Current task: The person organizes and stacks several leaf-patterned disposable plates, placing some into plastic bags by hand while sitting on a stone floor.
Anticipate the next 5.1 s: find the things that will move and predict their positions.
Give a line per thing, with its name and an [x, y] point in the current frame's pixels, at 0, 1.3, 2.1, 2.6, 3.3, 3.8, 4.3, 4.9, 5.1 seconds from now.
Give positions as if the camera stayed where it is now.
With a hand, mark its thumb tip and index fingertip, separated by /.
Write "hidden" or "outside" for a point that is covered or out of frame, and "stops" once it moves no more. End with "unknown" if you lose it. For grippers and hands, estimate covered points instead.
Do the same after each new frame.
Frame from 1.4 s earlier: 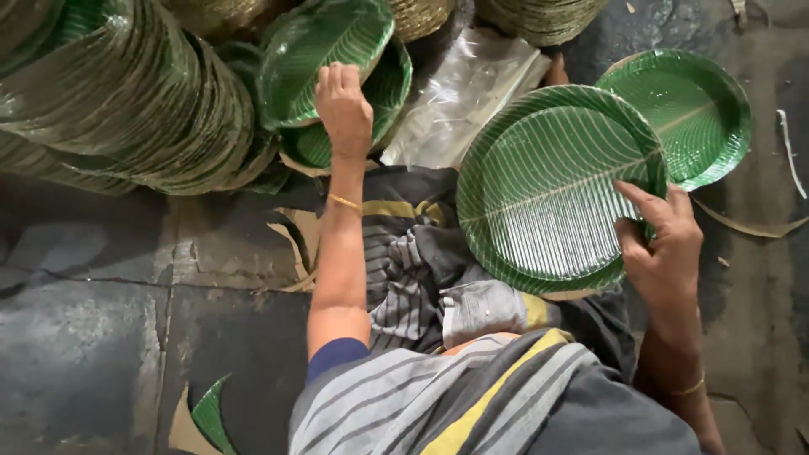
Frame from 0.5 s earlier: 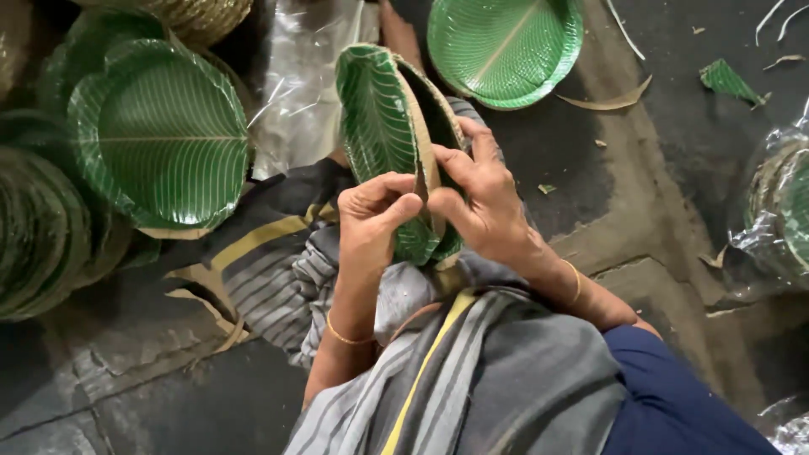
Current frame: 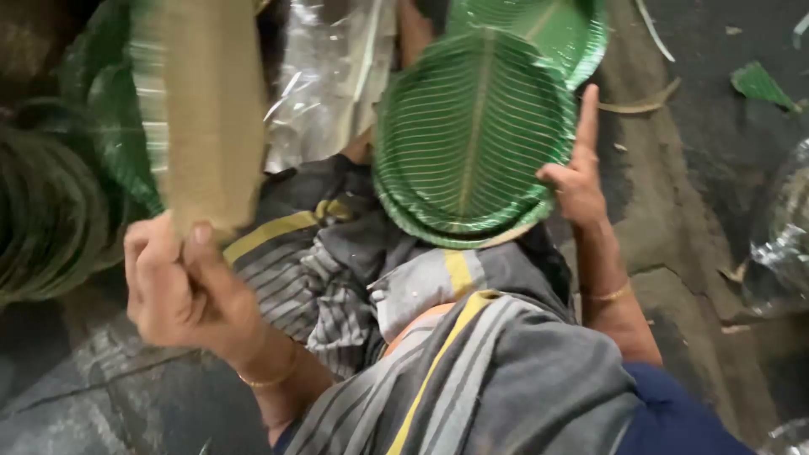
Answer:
stack of green leaf-patterned plates: [478, 139] [493, 165] [475, 144] [474, 146] [484, 134] [489, 150] [473, 152] stops
left hand: [210, 206]/[202, 193] [516, 236]/[532, 170] [528, 192]/[519, 136] [526, 197]/[518, 140] [528, 200]/[529, 139] [526, 211]/[525, 146] [538, 198]/[512, 134] [534, 196]/[509, 133] [531, 196]/[507, 132]
right hand: [545, 171]/[573, 88] [581, 138]/[579, 119] [544, 126]/[560, 121] [551, 128]/[570, 109] [568, 130]/[562, 142] [563, 155]/[563, 163] [558, 153]/[559, 165] [549, 135]/[570, 115] [544, 145]/[560, 127]

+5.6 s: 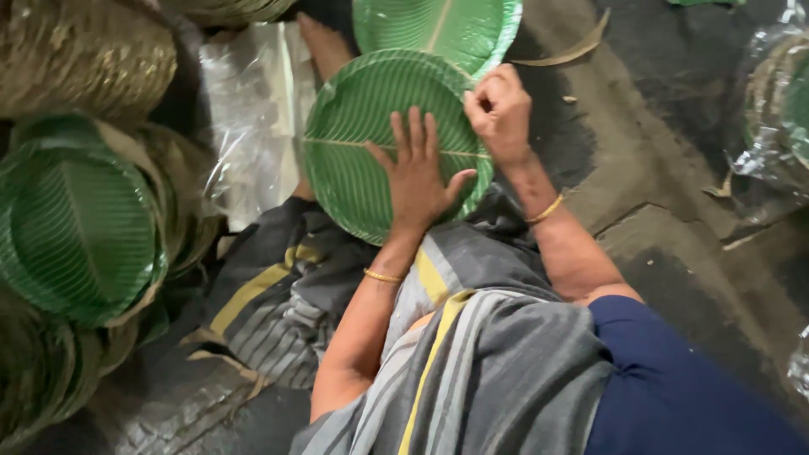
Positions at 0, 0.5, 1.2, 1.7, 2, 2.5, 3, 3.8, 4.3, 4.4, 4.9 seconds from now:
stack of green leaf-patterned plates: [397, 147] [408, 148] [395, 164] [395, 164] [395, 166] [397, 158] [381, 146] [300, 145] [293, 154] stops
thick bunch of green leaf-patterned plates: hidden outside outside outside outside outside [396, 126] [281, 211] [281, 212] [277, 221] [268, 217]
left hand: [474, 170]/[424, 115] [434, 146]/[386, 112] outside outside outside outside [443, 237]/[444, 217] [327, 233]/[315, 215] [319, 243]/[310, 229] [292, 269]/[280, 248] [331, 253]/[316, 239]
right hand: [465, 94]/[478, 101] [471, 137]/[455, 115] [457, 174]/[453, 148] [457, 174]/[452, 149] [458, 173]/[453, 150] [458, 165]/[454, 142] [478, 134]/[464, 124] [355, 218]/[326, 187] [338, 263]/[328, 193] [345, 252]/[331, 191] [341, 285]/[330, 202]

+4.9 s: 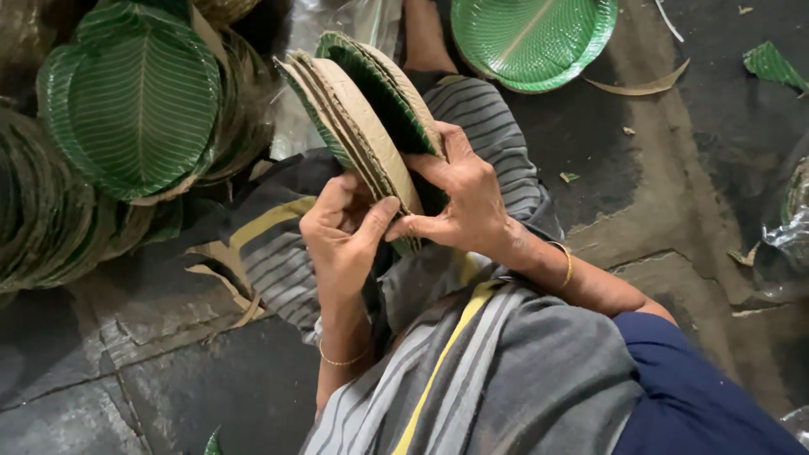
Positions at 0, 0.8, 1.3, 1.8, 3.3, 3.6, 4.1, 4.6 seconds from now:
stack of green leaf-patterned plates: [386, 96] [383, 105] [384, 104] [384, 108] [411, 97] [419, 100] [507, 125] [487, 132]
thick bunch of green leaf-patterned plates: [351, 142] [355, 144] [349, 152] [343, 156] [280, 191] [383, 136] [436, 69] [487, 130]
left hand: [388, 201]/[378, 183] [380, 205]/[378, 199] [361, 209]/[361, 203] [353, 218]/[352, 215] [264, 253]/[251, 246] [436, 212]/[409, 191] [400, 192]/[411, 167] [413, 118]/[402, 100]
right hand: [387, 234]/[402, 152] [391, 234]/[402, 160] [406, 211]/[412, 163] [410, 207]/[414, 167] [424, 185]/[424, 154] [433, 187]/[436, 146] [572, 125]/[570, 79] [558, 155]/[568, 85]

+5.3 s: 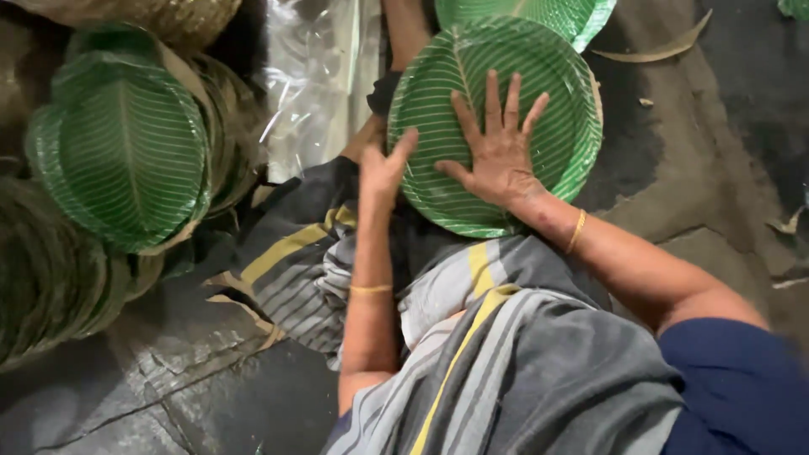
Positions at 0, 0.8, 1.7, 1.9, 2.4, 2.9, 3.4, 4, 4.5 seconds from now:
clear plastic bag: hidden hidden hidden hidden [317, 68] [250, 119] [233, 171] [237, 271] [239, 255]
left hand: [415, 132]/[401, 119] [415, 120]/[416, 118] [415, 93]/[410, 100] [419, 93]/[404, 100] [271, 122]/[269, 111] [89, 92]/[110, 94] [90, 285]/[84, 216] [292, 267]/[189, 301] [268, 331]/[211, 348]
right hand: [437, 168]/[458, 91] [437, 173]/[442, 105] [425, 189]/[419, 122] [424, 193]/[417, 124] [423, 190]/[422, 120] [421, 185]/[425, 109] [350, 134]/[359, 150] [316, 229]/[317, 222] [305, 163]/[285, 166]

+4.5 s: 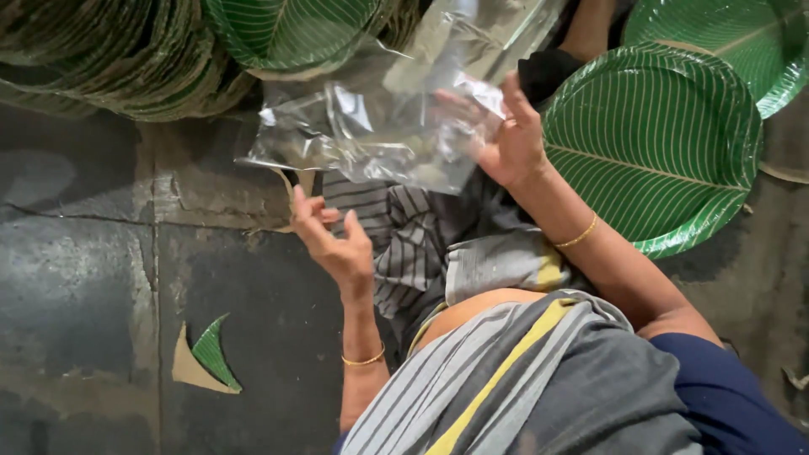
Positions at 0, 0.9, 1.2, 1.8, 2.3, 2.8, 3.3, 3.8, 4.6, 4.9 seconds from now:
clear plastic bag: [369, 126] [356, 193] [366, 201] [381, 190] [390, 220] [382, 215] [402, 200] [415, 205] [515, 151] [545, 148]
left hand: [341, 208]/[292, 187] [399, 207]/[397, 196] [402, 203]/[391, 185] [412, 238]/[413, 235] [436, 262]/[429, 261] [422, 189]/[356, 140] [454, 193]/[443, 193] [433, 182]/[433, 175] [456, 123]/[479, 101] [462, 172]/[534, 160]
right hand: [489, 84]/[457, 79] [443, 106]/[427, 148] [430, 142]/[431, 146] [434, 147]/[436, 156] [450, 166]/[461, 174] [442, 181]/[446, 183] [435, 175]/[441, 193] [449, 173]/[454, 191] [597, 150]/[604, 117] [654, 119]/[639, 111]

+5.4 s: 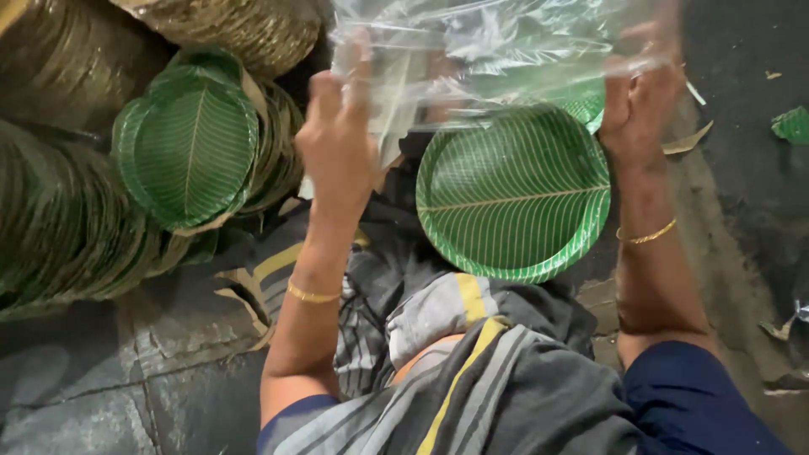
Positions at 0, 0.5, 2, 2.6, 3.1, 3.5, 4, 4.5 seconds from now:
stack of green leaf-patterned plates: [513, 191] [513, 191] [513, 191] [518, 176] [658, 140] outside outside hidden
clear plastic bag: [499, 61] [501, 55] [516, 180] [517, 186] [650, 144] outside outside hidden
left hand: [345, 102]/[351, 48] [427, 128]/[424, 115] [438, 251]/[431, 255] [412, 263]/[402, 257] [330, 201]/[323, 197] unknown
right hand: [608, 59]/[628, 53] [572, 125]/[569, 103] [629, 195]/[629, 188] [591, 218]/[599, 195] [701, 246]/[695, 223] outside [672, 239]/[649, 238] [409, 242]/[382, 255]

